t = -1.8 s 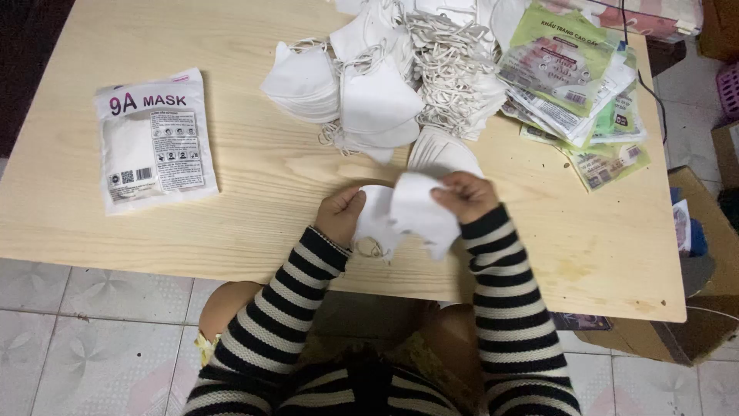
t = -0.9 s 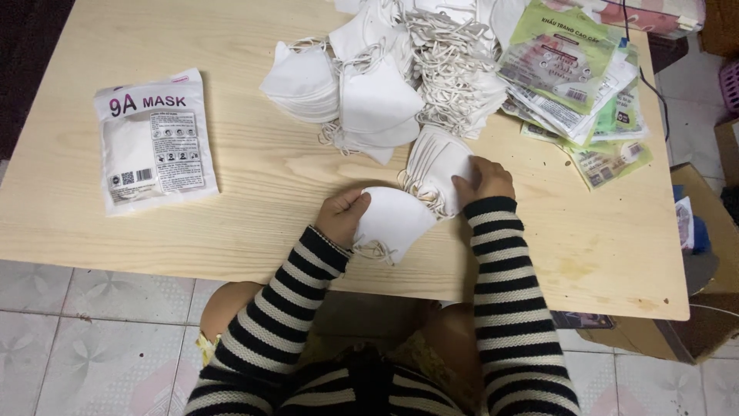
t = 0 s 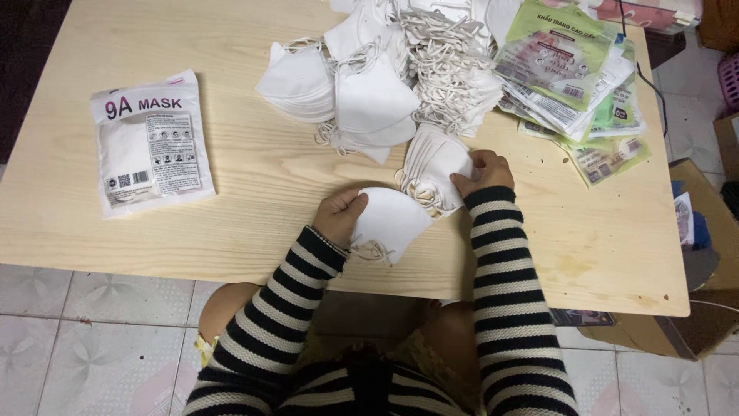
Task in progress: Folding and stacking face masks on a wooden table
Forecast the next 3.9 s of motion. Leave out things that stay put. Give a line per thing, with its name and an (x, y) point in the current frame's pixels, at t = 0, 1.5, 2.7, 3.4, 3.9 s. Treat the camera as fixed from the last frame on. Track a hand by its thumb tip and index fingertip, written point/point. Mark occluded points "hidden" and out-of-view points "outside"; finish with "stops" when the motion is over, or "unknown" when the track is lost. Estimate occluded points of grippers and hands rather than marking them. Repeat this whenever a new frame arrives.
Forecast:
stack of white face masks: (389, 222) (390, 220) (370, 216) (385, 221) (382, 227)
white face mask: hidden (445, 171) (415, 214) (389, 219) hidden
right hand: (454, 177)/(472, 157) (447, 180)/(463, 159) (427, 187)/(430, 182) (390, 200)/(396, 181) (391, 203)/(394, 198)

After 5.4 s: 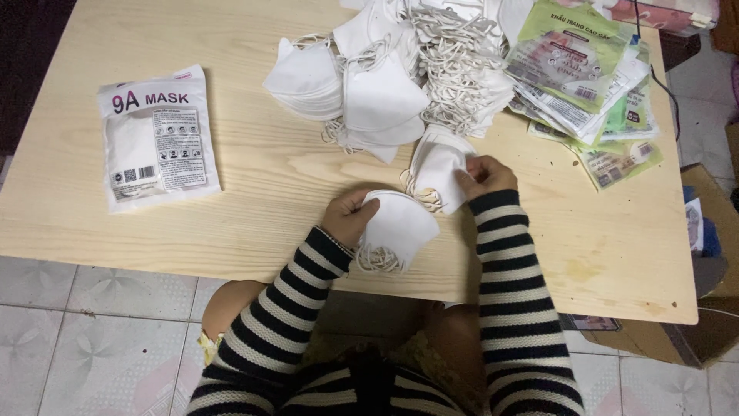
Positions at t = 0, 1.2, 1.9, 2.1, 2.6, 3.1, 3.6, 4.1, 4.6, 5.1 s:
stack of white face masks: (395, 228) (399, 214) (394, 207) (381, 200) (395, 203) (397, 208) (393, 209) (388, 201) (387, 208) (395, 205)
white face mask: hidden (452, 156) (465, 157) (444, 176) (403, 197) (403, 202) hidden hidden hidden hidden
white face mask: hidden hidden hidden hidden (442, 150) (442, 150) (446, 158) (468, 151) (398, 203) hidden
left hand: (379, 197)/(383, 188) (375, 191)/(369, 156) (379, 189)/(384, 180) (369, 175)/(373, 175) (369, 171)/(379, 180) (375, 171)/(388, 188) (373, 181)/(373, 173) (369, 170)/(374, 168) (374, 172)/(383, 176) (374, 173)/(380, 177)
right hand: (460, 173)/(466, 169) (452, 168)/(460, 161) (493, 150)/(501, 147) (473, 161)/(485, 149) (429, 172)/(433, 167) (434, 178)/(437, 174) (455, 172)/(479, 151) (510, 151)/(519, 149) (428, 183)/(432, 179) (452, 173)/(484, 142)

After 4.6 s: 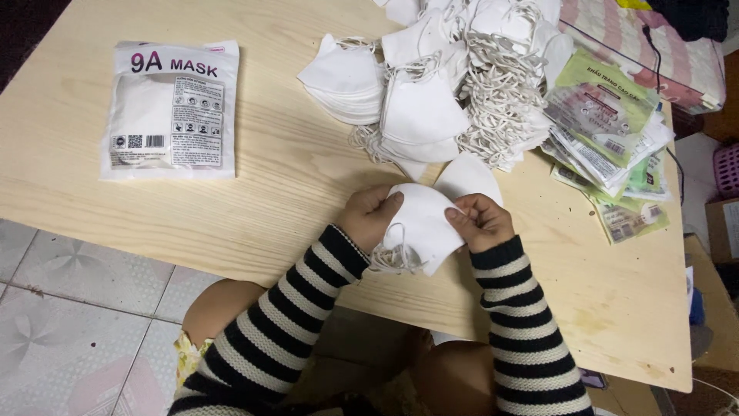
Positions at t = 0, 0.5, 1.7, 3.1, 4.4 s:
small bunch of white face masks: (423, 112) (423, 112) (419, 113) (507, 180) (465, 215)
left hand: (404, 189)/(410, 194) (400, 189)/(402, 195) (415, 220)/(422, 210) (409, 225)/(417, 219) (409, 216)/(416, 205)
right hand: (451, 210)/(456, 206) (474, 204)/(511, 178) (437, 160)/(440, 133) (538, 174)/(576, 153) (470, 226)/(500, 180)

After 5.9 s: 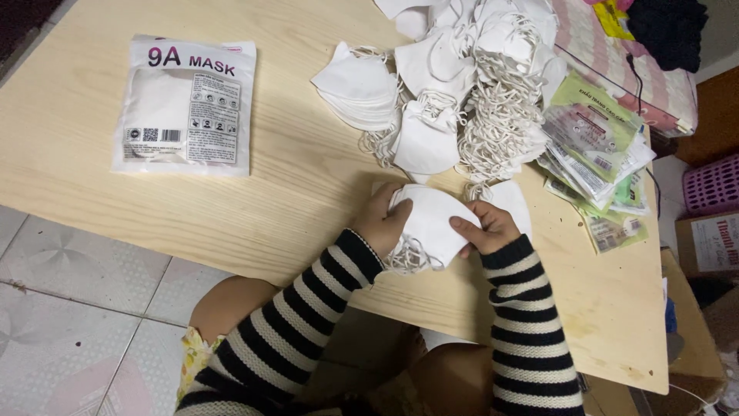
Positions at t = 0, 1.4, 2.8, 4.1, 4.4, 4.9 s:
white face mask: hidden (474, 215) (502, 212) hidden hidden hidden
white face mask: hidden hidden hidden (473, 217) (471, 217) (486, 230)
left hand: (411, 198)/(407, 185) (412, 206)/(406, 194) (409, 207)/(405, 196) (401, 202)/(421, 195) (396, 201)/(411, 197) (415, 196)/(413, 196)
right hand: (450, 220)/(454, 219) (485, 223)/(494, 199) (529, 201)/(534, 197) (475, 222)/(496, 196) (472, 223)/(489, 204) (490, 227)/(509, 201)

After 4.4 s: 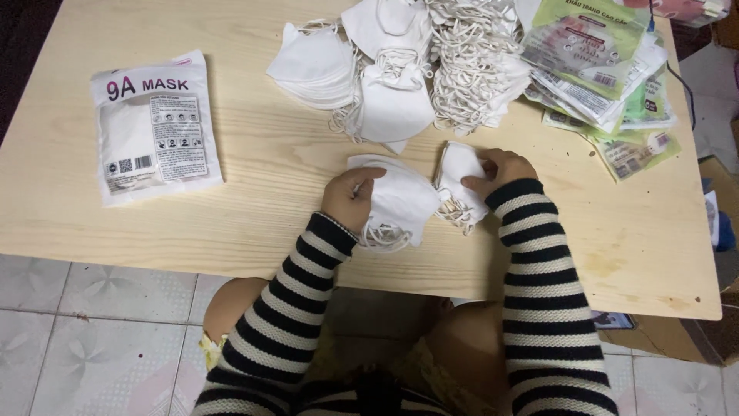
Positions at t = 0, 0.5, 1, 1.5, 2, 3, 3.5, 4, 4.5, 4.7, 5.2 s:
stack of white face masks: (398, 202) (392, 202) (399, 208) (400, 204) (408, 210) (402, 206) (395, 205) (403, 209) (401, 214) (402, 213) (394, 221)
white face mask: (461, 176) (464, 189) (408, 206) hidden hidden hidden hidden hidden hidden hidden hidden
white face mask: hidden hidden hidden (463, 175) (464, 171) (415, 193) (399, 202) hidden hidden hidden hidden
white face mask: hidden hidden hidden hidden hidden hidden hidden hidden (454, 172) (455, 172) (433, 197)
left hand: (370, 178)/(384, 170) (384, 169)/(385, 169) (378, 179)/(379, 176) (377, 173)/(390, 165) (384, 183)/(392, 178) (375, 177)/(381, 172) (367, 171)/(374, 164) (377, 177)/(378, 161) stops
right hand: (463, 182)/(479, 158) (468, 185)/(483, 153) (414, 180)/(425, 154) (469, 182)/(486, 156) (472, 179)/(490, 160) (446, 167)/(447, 162) (422, 174)/(416, 171) (457, 155)/(464, 140) (463, 169)/(476, 159) (476, 159)/(479, 152) (459, 155)/(462, 150)

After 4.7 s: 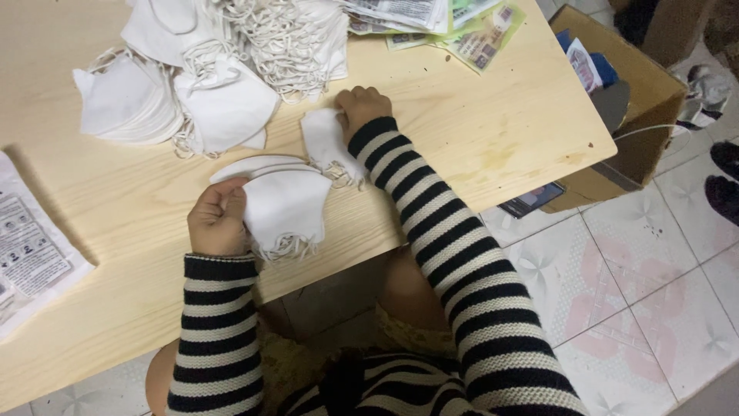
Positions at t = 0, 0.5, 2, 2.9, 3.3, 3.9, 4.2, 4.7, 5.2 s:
white face mask: (328, 138) (299, 177) hidden hidden hidden hidden hidden hidden hidden
white face mask: hidden hidden hidden hidden hidden (323, 133) (323, 133) (328, 132) (314, 120)
left hand: (237, 187)/(240, 180) (235, 186)/(243, 181) (238, 192)/(243, 176) (240, 190)/(247, 178) (242, 187)/(248, 175) (242, 183)/(245, 177) (231, 187)/(234, 176) (247, 186)/(257, 176) (243, 180)/(256, 170)
right hand: (340, 115)/(340, 107) (299, 126)/(299, 119) (342, 126)/(344, 119) (343, 126)/(342, 113) (328, 109)/(322, 91) (329, 127)/(325, 104) (350, 130)/(355, 103) (351, 130)/(354, 96) (348, 87)/(351, 80)

